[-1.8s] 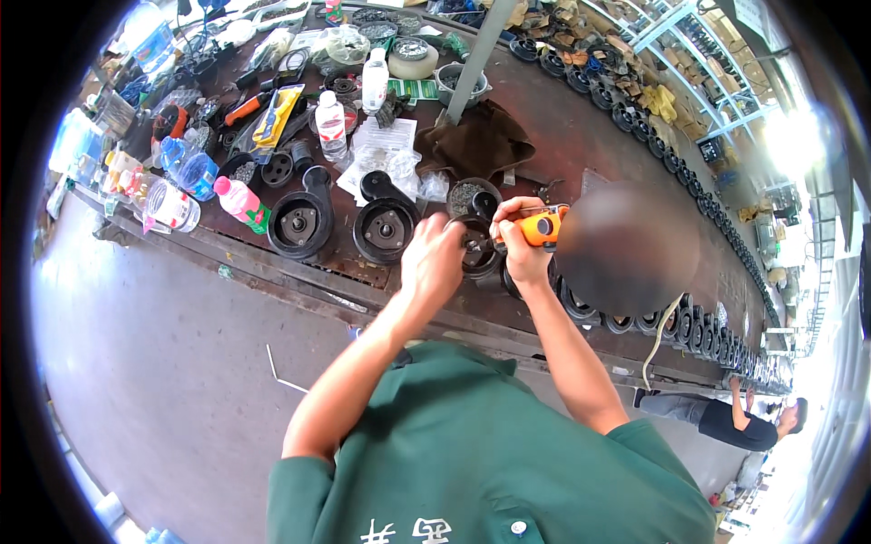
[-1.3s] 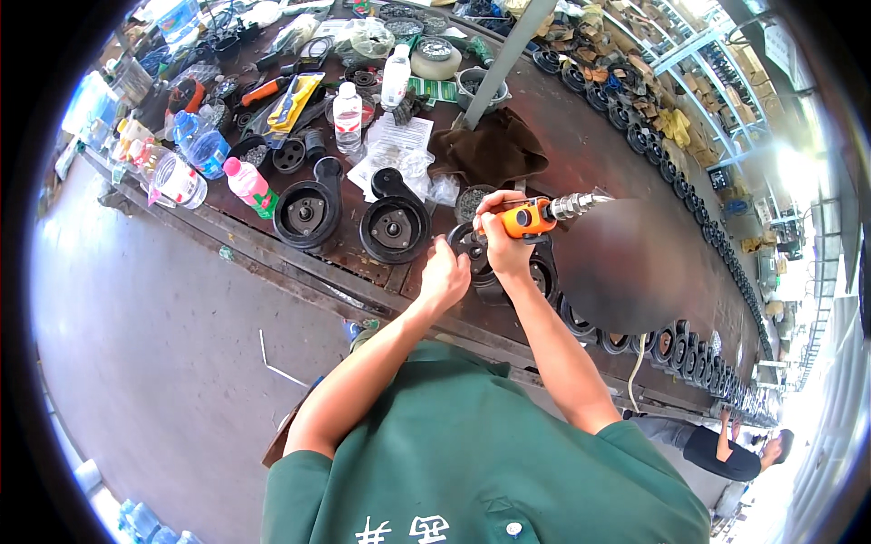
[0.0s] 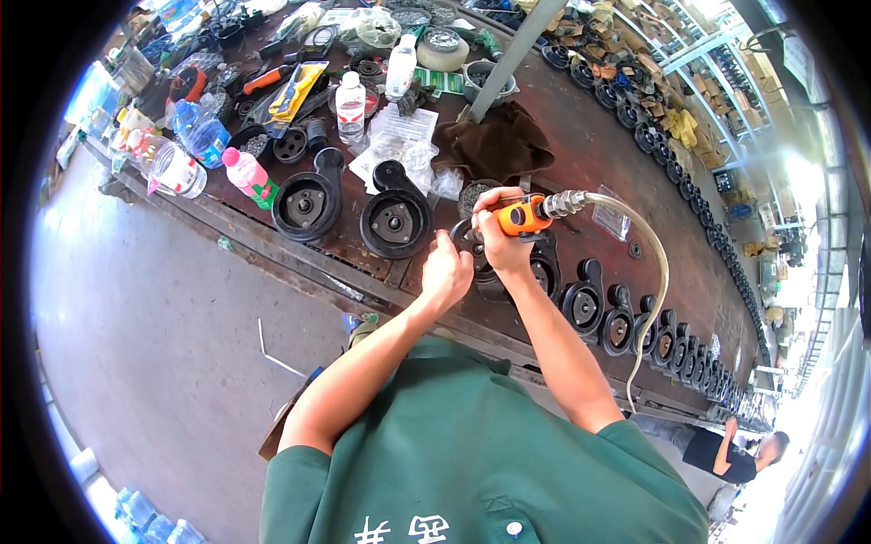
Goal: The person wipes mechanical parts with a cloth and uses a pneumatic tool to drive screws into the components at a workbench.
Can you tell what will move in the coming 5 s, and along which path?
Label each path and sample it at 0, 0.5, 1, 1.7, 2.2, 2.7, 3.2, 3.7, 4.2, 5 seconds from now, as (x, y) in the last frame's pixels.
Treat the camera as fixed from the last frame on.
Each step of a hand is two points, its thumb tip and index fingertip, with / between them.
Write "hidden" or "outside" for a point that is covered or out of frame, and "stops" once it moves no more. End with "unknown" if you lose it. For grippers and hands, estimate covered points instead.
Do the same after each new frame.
orange pneumatic screwdriver with air hose: (523, 216) (515, 216) (525, 212) (560, 222) (556, 226) (568, 249) (558, 258) (526, 266) (577, 300) (625, 311)
left hand: (463, 252)/(443, 234) (463, 251)/(443, 233) (461, 252)/(444, 233) (458, 250)/(442, 232) (459, 252)/(443, 234) (459, 252)/(444, 231) (460, 252)/(445, 233) (460, 253)/(444, 235) (453, 252)/(436, 240) (516, 288)/(518, 267)
right hand: (479, 212)/(488, 201) (471, 215)/(481, 208) (482, 210)/(491, 198) (522, 212)/(529, 204) (517, 216)/(524, 203) (527, 234)/(536, 220) (517, 245)/(526, 233) (489, 258)/(493, 251) (534, 274)/(545, 261) (601, 287)/(613, 281)

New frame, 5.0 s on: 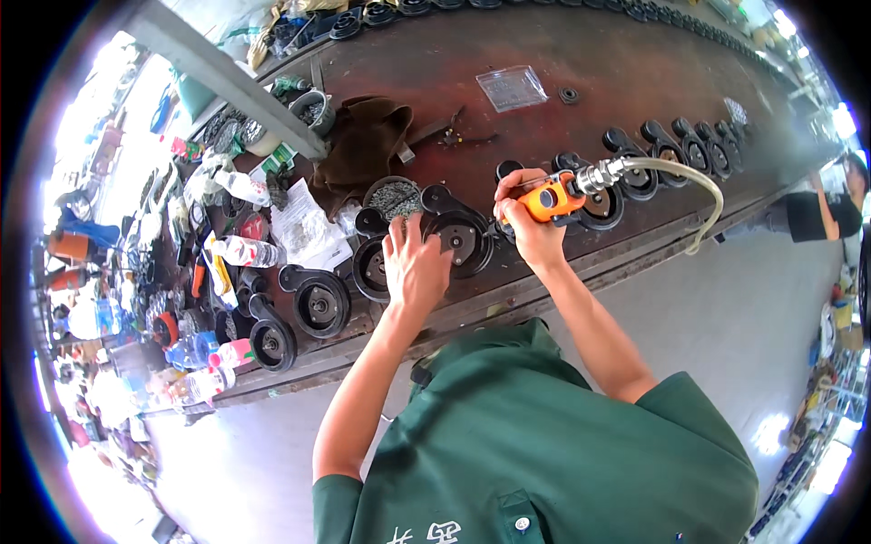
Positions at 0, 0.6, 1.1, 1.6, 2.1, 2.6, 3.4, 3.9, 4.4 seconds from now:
orange pneumatic screwdriver with air hose: (551, 199) (536, 194) (511, 196) (506, 191) (496, 176) (488, 176) (469, 177) (476, 177) (503, 189)
left hand: (451, 259)/(435, 243) (460, 260)/(446, 227) (458, 259)/(444, 229) (457, 259)/(444, 238) stops
right hand: (502, 201)/(508, 184) (488, 201)/(491, 183) (470, 206)/(472, 193) (466, 205)/(468, 193) (455, 189)/(454, 176) (449, 189)/(449, 178) (437, 192)/(435, 182) (442, 192)/(440, 185) (460, 207)/(459, 189)

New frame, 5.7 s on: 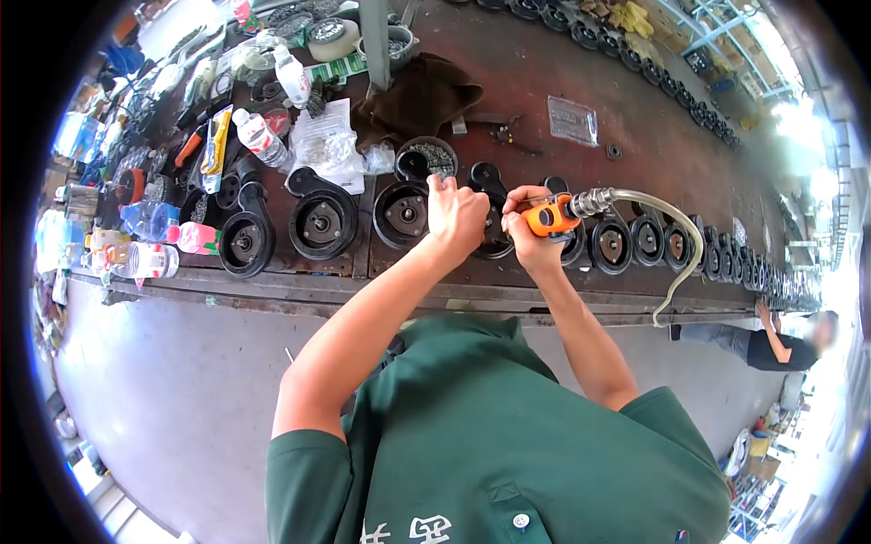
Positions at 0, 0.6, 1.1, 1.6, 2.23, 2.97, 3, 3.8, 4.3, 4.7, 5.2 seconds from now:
orange pneumatic screwdriver with air hose: (550, 216) (540, 194) (536, 192) (534, 192) (513, 193) (523, 182) (534, 183) (557, 179) (554, 178) (556, 175) (573, 227)
left hand: (472, 229)/(470, 220) (482, 242)/(439, 237) (485, 240)/(452, 239) (486, 240)/(449, 237) (482, 235)/(459, 239) stops
right hand: (507, 214)/(514, 197) (495, 192)/(501, 174) (492, 190)/(498, 173) (489, 191)/(496, 174) (470, 197)/(477, 186) (481, 186)/(485, 171) (488, 185)/(492, 169) (517, 177)/(525, 164) (513, 175)/(521, 162) (518, 173)/(524, 157) (528, 216)/(535, 200)

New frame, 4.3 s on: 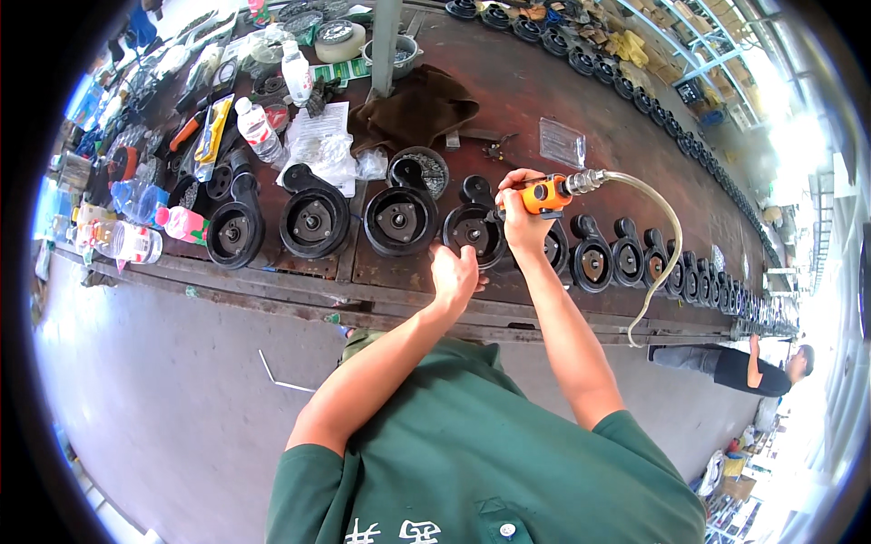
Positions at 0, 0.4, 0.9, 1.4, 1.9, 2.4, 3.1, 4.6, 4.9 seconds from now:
orange pneumatic screwdriver with air hose: (546, 194) (548, 192) (560, 242) (545, 245) (536, 243) (541, 223) (647, 277) (617, 228) (612, 224)
left hand: (469, 248)/(446, 244) (468, 247)/(442, 242) (469, 248)/(445, 244) (468, 249)/(445, 245) (468, 249)/(456, 248) (444, 244)/(436, 249) (523, 257)/(543, 229) (522, 260)/(517, 245) (518, 262)/(520, 244)
right hand: (506, 189)/(515, 177) (511, 188)/(518, 172) (518, 229)/(526, 215) (504, 236)/(512, 226) (499, 232)/(511, 220) (509, 225)/(516, 216) (621, 257)/(634, 250) (586, 215)/(596, 207) (581, 213)/(591, 206)

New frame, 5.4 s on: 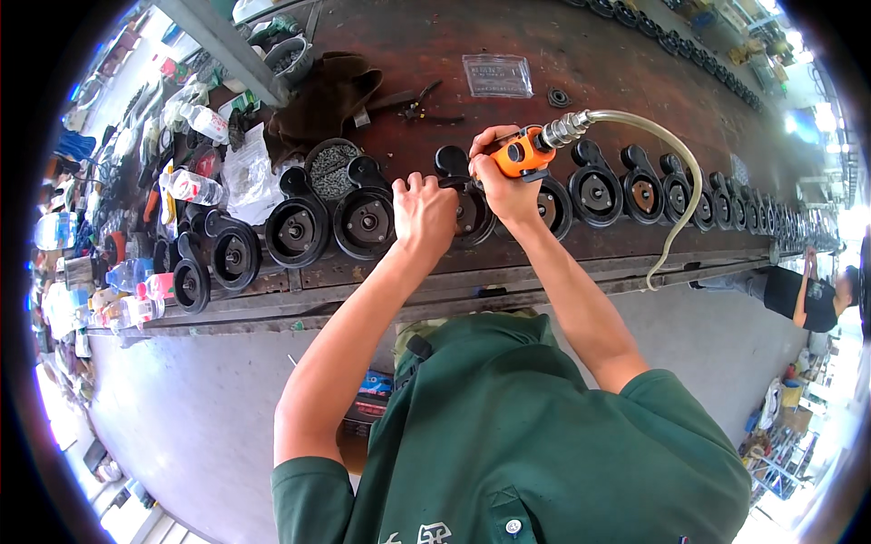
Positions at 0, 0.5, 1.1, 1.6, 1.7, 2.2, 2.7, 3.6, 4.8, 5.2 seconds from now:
orange pneumatic screwdriver with air hose: (523, 152) (519, 152) (523, 151) (520, 150) (517, 153) (512, 156) (501, 148) (523, 185) (514, 197) (515, 192)
right hand: (474, 157)/(484, 141) (471, 157)/(479, 145) (473, 155)/(482, 142) (471, 156)/(479, 141) (468, 158)/(476, 143) (464, 164)/(471, 150) (459, 159)/(460, 148) (473, 196)/(475, 177) (468, 207)/(473, 197) (469, 202)/(472, 188)

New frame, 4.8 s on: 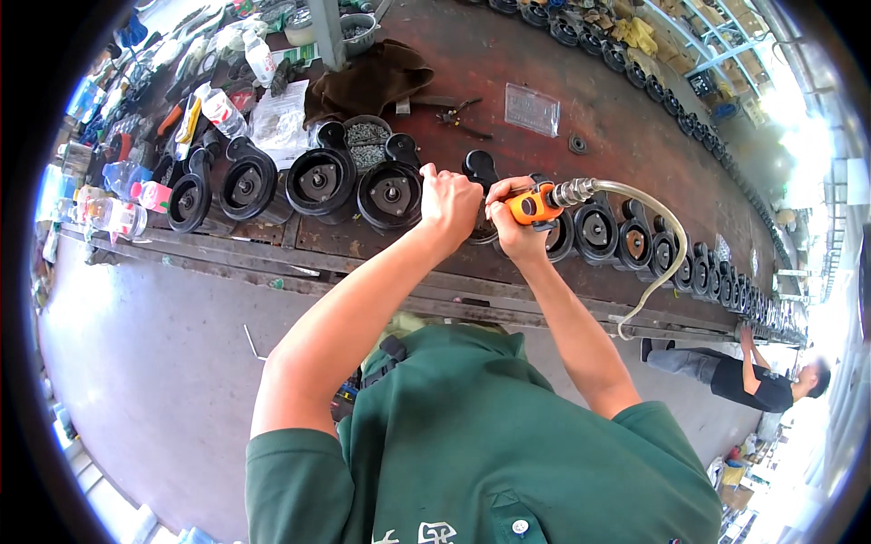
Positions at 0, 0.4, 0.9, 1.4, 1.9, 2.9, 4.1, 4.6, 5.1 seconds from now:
orange pneumatic screwdriver with air hose: (535, 205) (537, 201) (538, 174) (526, 166) (515, 171) (517, 175) (503, 174) (504, 172) (551, 204)
left hand: (459, 212)/(460, 206) (463, 207)/(463, 205) (472, 239)/(439, 230) (467, 222)/(441, 204) (465, 221)/(436, 205) (467, 223)/(441, 208) stops
right hand: (492, 204)/(499, 196) (494, 201)/(501, 188) (488, 172)/(495, 157) (479, 168)/(486, 152) (470, 173)/(474, 159) (472, 174)/(476, 159) (459, 180)/(467, 169) (460, 177)/(467, 165) (506, 197)/(513, 180)

